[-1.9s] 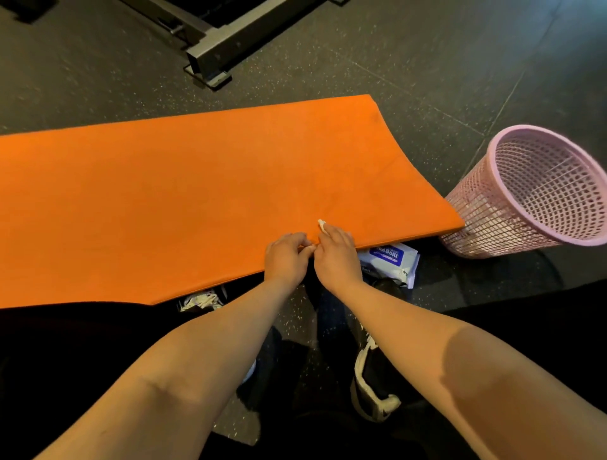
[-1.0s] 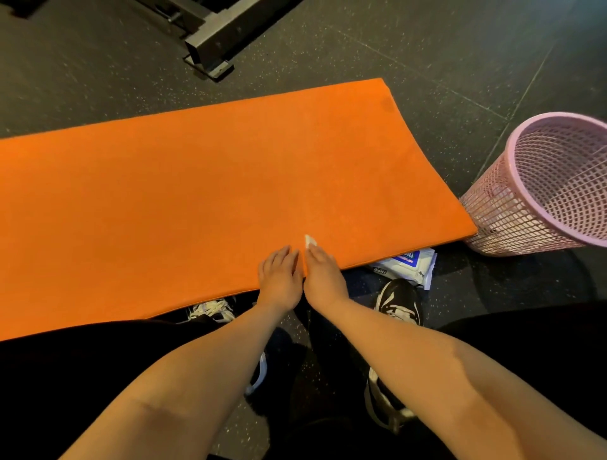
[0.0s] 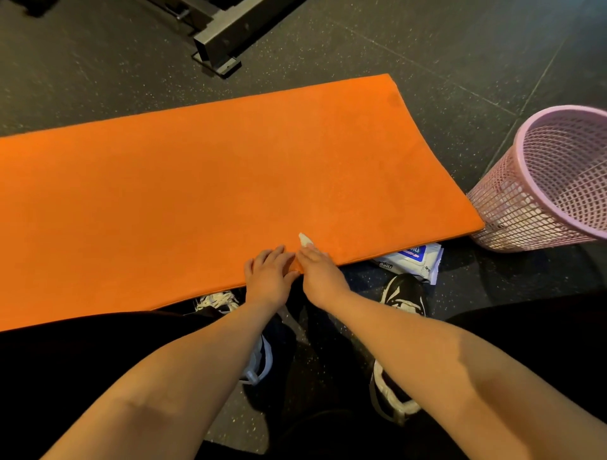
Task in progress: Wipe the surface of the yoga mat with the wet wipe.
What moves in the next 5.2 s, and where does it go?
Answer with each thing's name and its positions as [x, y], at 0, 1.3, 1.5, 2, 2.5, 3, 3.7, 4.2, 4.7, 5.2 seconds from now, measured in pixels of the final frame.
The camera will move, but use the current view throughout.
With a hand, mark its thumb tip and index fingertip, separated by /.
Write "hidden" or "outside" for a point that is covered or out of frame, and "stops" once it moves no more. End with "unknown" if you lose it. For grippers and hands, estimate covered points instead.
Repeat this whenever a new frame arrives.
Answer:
white wet wipe: [305, 241] [304, 229] [317, 227] [293, 244] [290, 252] [319, 224] [281, 225] [286, 223] [292, 230] [298, 242]
left hand: [295, 267]/[292, 250] [288, 273]/[280, 249] [286, 272]/[282, 252] [284, 267]/[287, 266] [285, 270]/[288, 262] [280, 260]/[284, 242] [279, 249]/[278, 230] [276, 252]/[273, 233] [280, 265]/[273, 247] [281, 271]/[278, 271]
right hand: [308, 268]/[303, 244] [309, 252]/[301, 232] [311, 258]/[309, 231] [299, 271]/[290, 252] [301, 267]/[293, 252] [320, 244]/[321, 226] [291, 243]/[284, 227] [298, 240]/[292, 224] [301, 249]/[296, 232] [302, 263]/[300, 239]

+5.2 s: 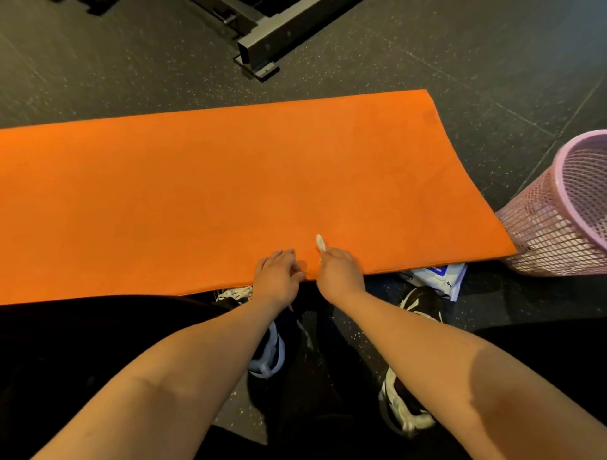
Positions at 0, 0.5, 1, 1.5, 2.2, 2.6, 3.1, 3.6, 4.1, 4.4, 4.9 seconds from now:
white wet wipe: [322, 244] [317, 254] [320, 250] [321, 244] [331, 245] [335, 242] [358, 240] [350, 234] [335, 244] [325, 232] [324, 217]
left hand: [302, 270]/[299, 270] [303, 276]/[301, 278] [314, 249]/[312, 239] [307, 252]/[309, 234] [319, 237]/[314, 231] [321, 251]/[327, 239] [349, 233]/[350, 242] [337, 235]/[334, 220] [332, 228]/[333, 227] [319, 215]/[316, 222] [304, 228]/[300, 212]
right hand: [324, 264]/[324, 241] [321, 267]/[317, 254] [332, 252]/[322, 244] [340, 240]/[336, 234] [334, 248]/[329, 235] [349, 242]/[341, 226] [368, 240]/[359, 228] [363, 233]/[356, 225] [345, 230]/[337, 239] [329, 224]/[330, 218] [330, 228]/[331, 206]

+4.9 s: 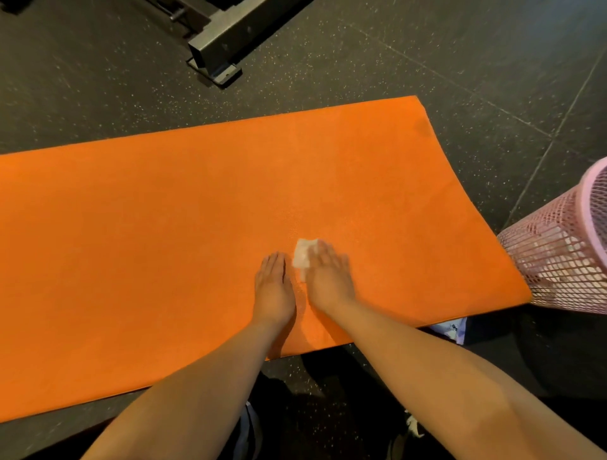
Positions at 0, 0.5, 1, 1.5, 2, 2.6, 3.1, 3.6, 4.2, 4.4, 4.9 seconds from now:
white wet wipe: [305, 255] [302, 263] [297, 275] [296, 304] [320, 303] [320, 316] [322, 327] [312, 318] [340, 261] [301, 258] [304, 242]
left hand: [284, 273]/[278, 251] [281, 279]/[277, 257] [277, 298]/[271, 274] [273, 321]/[267, 298] [288, 346]/[277, 311] [285, 336]/[288, 324] [297, 341]/[300, 320] [289, 335]/[286, 308] [280, 300]/[282, 278] [281, 276]/[278, 255] [284, 268]/[282, 247]
right hand: [313, 268]/[313, 242] [292, 291]/[286, 262] [290, 301]/[279, 277] [294, 327]/[281, 303] [313, 324]/[307, 295] [314, 333]/[308, 309] [308, 350]/[301, 322] [300, 342]/[292, 313] [326, 277]/[329, 250] [284, 280]/[280, 256] [297, 261]/[293, 239]

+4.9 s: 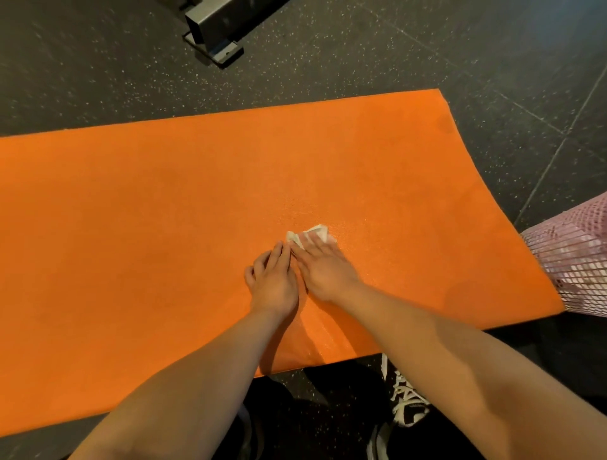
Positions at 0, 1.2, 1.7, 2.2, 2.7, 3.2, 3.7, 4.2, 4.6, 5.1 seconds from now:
white wet wipe: [309, 237] [336, 233] [341, 231] [335, 222] [314, 208] [310, 200] [316, 188] [327, 171] [312, 167] [344, 152]
left hand: [288, 264]/[286, 242] [290, 265]/[287, 245] [290, 265]/[287, 244] [288, 249]/[284, 229] [292, 228]/[288, 209] [296, 216]/[290, 199] [296, 202]/[289, 185] [298, 186]/[294, 168] [295, 188]/[291, 166] [293, 178]/[286, 156]
right hand: [301, 258]/[297, 234] [321, 253]/[323, 227] [324, 255]/[326, 224] [317, 241]/[321, 211] [304, 229]/[302, 200] [301, 220]/[292, 199] [314, 209]/[306, 183] [324, 193]/[317, 163] [307, 187]/[301, 159] [334, 171]/[335, 144]

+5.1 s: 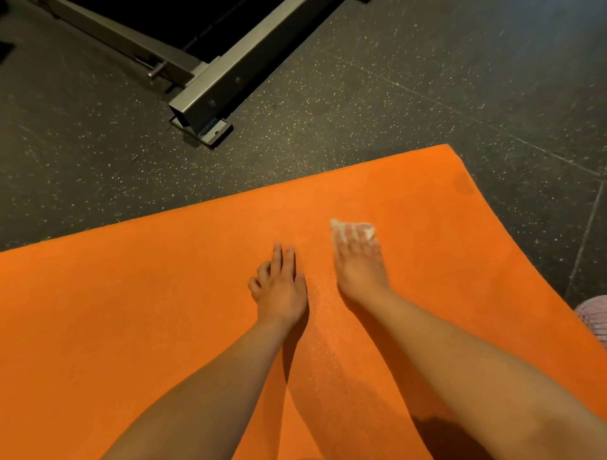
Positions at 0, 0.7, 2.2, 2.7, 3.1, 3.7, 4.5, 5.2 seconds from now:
white wet wipe: [353, 232] [314, 212] [305, 219] [315, 327] [339, 431] outside outside [371, 360]
orange yoga mat: [204, 354] [204, 354] [204, 354] [204, 354] [204, 354] [204, 354] [170, 372] [183, 313]
left hand: [298, 271]/[288, 245] [300, 234]/[294, 213] [295, 251]/[287, 232] [303, 363]/[292, 334] outside/[308, 439] outside outside [318, 407]/[315, 388]
right hand: [344, 255]/[341, 224] [307, 232]/[300, 209] [302, 239]/[292, 217] [310, 348]/[298, 320] outside/[319, 423] outside outside [353, 389]/[333, 350]

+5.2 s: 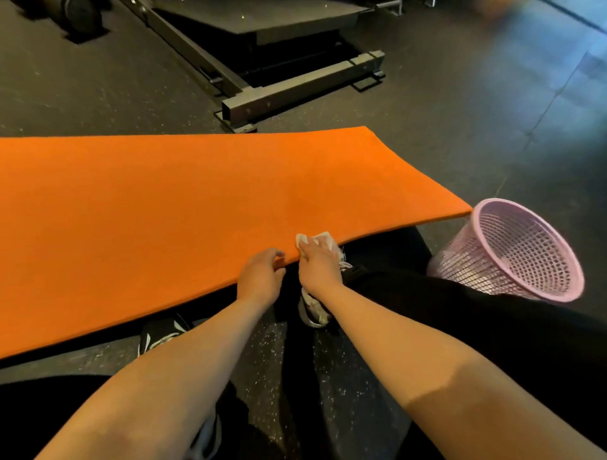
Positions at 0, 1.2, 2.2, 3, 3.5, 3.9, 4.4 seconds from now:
white wet wipe: [319, 245] [308, 257] [266, 259] [254, 253] [245, 269] [242, 274] [236, 277]
orange yoga mat: [209, 209] [199, 223] [179, 221] stops
left hand: [283, 266]/[283, 258] [276, 269]/[276, 271] [253, 289]/[244, 263] [217, 285]/[215, 276] [233, 291]/[230, 277] [234, 295]/[229, 278] [227, 303]/[216, 278]
right hand: [306, 255]/[299, 240] [297, 262]/[289, 255] [253, 271]/[246, 259] [246, 265]/[238, 253] [238, 279]/[229, 269] [235, 287]/[226, 273] [228, 290]/[224, 273]

